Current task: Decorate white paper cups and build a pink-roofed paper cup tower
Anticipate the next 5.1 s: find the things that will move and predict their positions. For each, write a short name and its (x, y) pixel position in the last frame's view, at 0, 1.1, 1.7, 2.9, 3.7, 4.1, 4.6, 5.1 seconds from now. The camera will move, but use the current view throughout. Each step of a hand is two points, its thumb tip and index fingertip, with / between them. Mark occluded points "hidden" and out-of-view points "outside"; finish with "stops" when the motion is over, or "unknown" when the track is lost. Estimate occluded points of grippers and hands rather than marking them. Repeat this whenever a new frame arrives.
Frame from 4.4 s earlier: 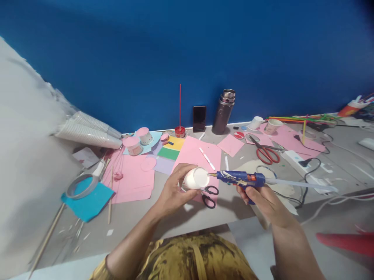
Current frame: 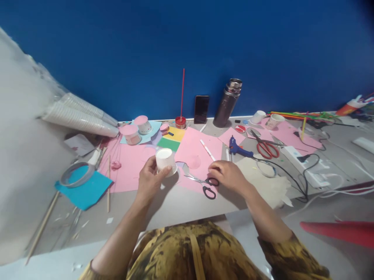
white paper cup with small print: (165, 161) (167, 170) (170, 170) (173, 170) (176, 174) (176, 174) (174, 175) (176, 179)
pink paper circle: (195, 162) (187, 161) (191, 161) (179, 160) (188, 148) (178, 162) (175, 167) (176, 168)
left hand: (172, 165)/(164, 156) (170, 172)/(170, 164) (174, 173)/(171, 165) (178, 176)/(174, 162) (180, 183)/(171, 164) (182, 180)/(170, 162) (181, 181)/(170, 161) (185, 184)/(174, 161)
right hand: (211, 168)/(209, 171) (187, 169)/(190, 161) (187, 164)/(190, 162) (183, 169)/(183, 155) (197, 147)/(195, 151) (189, 157)/(184, 156) (190, 164)/(185, 164) (181, 162)/(174, 162)

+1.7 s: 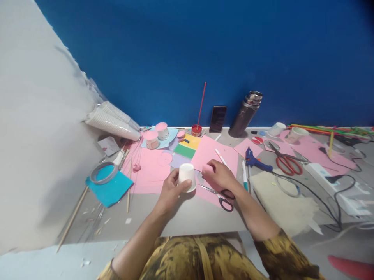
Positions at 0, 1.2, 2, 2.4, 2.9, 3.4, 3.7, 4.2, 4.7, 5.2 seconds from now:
white paper cup with small print: (187, 177) (190, 177) (194, 181) (193, 181) (192, 181) (195, 186) (195, 186) (193, 181) (193, 179) (194, 178)
pink paper circle: (207, 169) (198, 167) (206, 156) (198, 169) (197, 174) (197, 175) (196, 174) (187, 170) stops
left hand: (191, 180)/(188, 172) (196, 183)/(191, 169) (197, 191)/(189, 170) (199, 188)/(187, 168) (198, 189)/(187, 167) (203, 192)/(191, 167) (203, 192)/(192, 168) (191, 185)/(186, 163) (190, 191)/(180, 158) (190, 176)/(190, 161)
right hand: (203, 171)/(206, 170) (202, 177)/(200, 162) (215, 156)/(212, 160) (208, 165)/(202, 164) (210, 173)/(204, 172) (201, 170)/(194, 169) (200, 173)/(193, 170) (199, 182)/(199, 168) (200, 177)/(195, 178) (200, 177)/(197, 181)

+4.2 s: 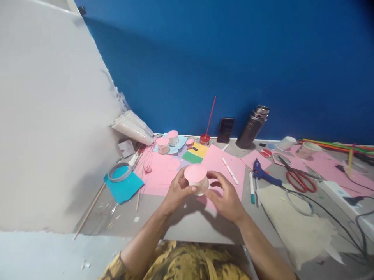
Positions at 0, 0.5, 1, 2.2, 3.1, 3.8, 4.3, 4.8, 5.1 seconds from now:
white paper cup with small print: (200, 185) (200, 183) (201, 182) (202, 180) (150, 144) (152, 154) (155, 163) (156, 157) (156, 154)
pink paper circle: (195, 173) (195, 174) (194, 174) (201, 168) (146, 136) (149, 146) (152, 154) (149, 151) (148, 149)
left hand: (198, 187)/(195, 168) (197, 193)/(189, 162) (198, 179)/(199, 165) (200, 181)/(191, 157) (155, 143)/(150, 140) unknown
right hand: (206, 186)/(206, 173) (207, 181)/(202, 183) (207, 181)/(203, 185) (210, 178)/(205, 180) (200, 178)/(207, 187) (197, 181)/(203, 191) (202, 179)/(203, 186) (200, 177)/(199, 174) (201, 177)/(198, 175)

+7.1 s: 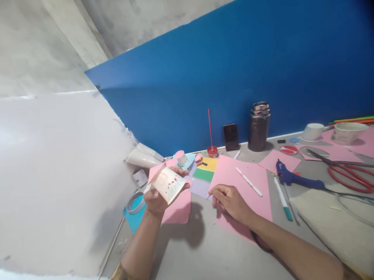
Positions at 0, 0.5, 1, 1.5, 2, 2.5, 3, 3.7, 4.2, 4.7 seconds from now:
white paper cup with small print: (169, 184) (164, 170) (203, 178) (207, 180) (206, 183) (176, 176) (151, 171) (168, 160) stops
pink paper circle: (157, 172) (153, 160) (195, 169) (205, 166) (203, 170) (171, 166) (147, 163) (165, 153) stops
left hand: (160, 190)/(173, 168) (156, 172)/(164, 159) (203, 179)/(198, 167) (198, 178)/(200, 175) (200, 183)/(202, 173) (178, 176)/(175, 169) (156, 167)/(153, 166) (169, 159)/(164, 156) (170, 160)/(166, 156) (164, 165)/(161, 163)
right hand: (210, 190)/(211, 200) (210, 190)/(216, 205) (209, 192)/(210, 194) (217, 183)/(218, 191) (216, 185)/(217, 193) (211, 189)/(213, 196) (210, 192)/(215, 200) (208, 195)/(212, 202) stops

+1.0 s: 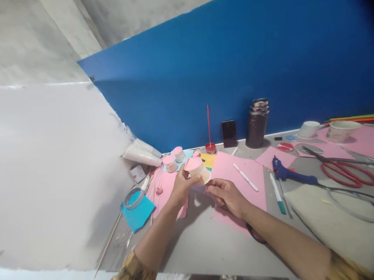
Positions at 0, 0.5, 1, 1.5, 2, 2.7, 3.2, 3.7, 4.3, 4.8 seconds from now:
white paper cup with small print: (200, 173) (205, 175) (204, 178) (174, 171) (148, 166) (166, 156) stops
pink paper circle: (193, 164) (203, 161) (201, 165) (169, 161) (144, 159) (163, 148) (163, 148) (163, 147) (163, 147) hidden
left hand: (201, 174)/(196, 163) (196, 173)/(198, 170) (198, 178)/(200, 168) (176, 171)/(173, 164) (154, 162)/(150, 161) (167, 154)/(162, 151) (168, 155)/(163, 152) (162, 160)/(158, 158) (174, 166)/(172, 168) (170, 164)/(166, 163)
right hand: (207, 187)/(207, 189) (215, 178)/(215, 185) (213, 180)/(214, 188) (209, 184)/(210, 191) (208, 187)/(212, 194) (206, 190)/(209, 196) (206, 191)/(209, 197) stops

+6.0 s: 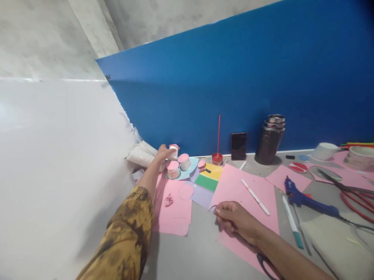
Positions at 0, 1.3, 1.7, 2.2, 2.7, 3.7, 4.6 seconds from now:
white paper cup with small print: (174, 152) (182, 154) stops
left hand: (173, 146)/(170, 145) (176, 153)/(172, 142) (130, 152)/(130, 151) (138, 144)/(135, 142) unknown
right hand: (213, 208)/(220, 218) (213, 213)/(220, 218) (218, 200)/(227, 218) (217, 201)/(223, 219) stops

